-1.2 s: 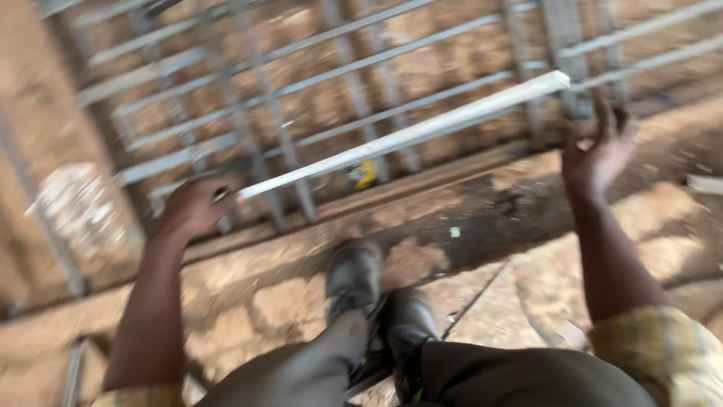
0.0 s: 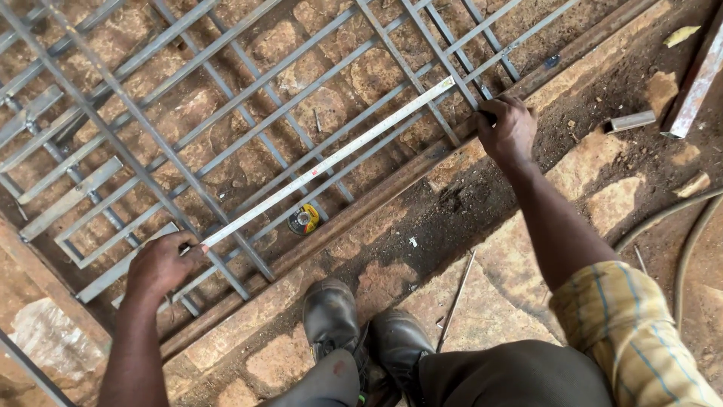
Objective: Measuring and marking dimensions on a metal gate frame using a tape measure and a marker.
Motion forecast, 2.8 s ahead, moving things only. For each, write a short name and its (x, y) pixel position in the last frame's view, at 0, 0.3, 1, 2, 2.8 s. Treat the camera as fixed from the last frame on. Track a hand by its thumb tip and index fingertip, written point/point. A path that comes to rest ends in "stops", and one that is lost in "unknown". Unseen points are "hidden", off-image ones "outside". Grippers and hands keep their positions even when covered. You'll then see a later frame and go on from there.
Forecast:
green tape measure with white blade: (316, 171) (300, 99) outside outside (461, 24)
left hand: (206, 251)/(195, 247) (171, 208)/(156, 210) (442, 42)/(426, 38) (440, 28)/(424, 17) (353, 103)/(343, 104)
right hand: (479, 108)/(480, 117) (595, 19)/outside outside (596, 8)/outside (613, 32)/outside

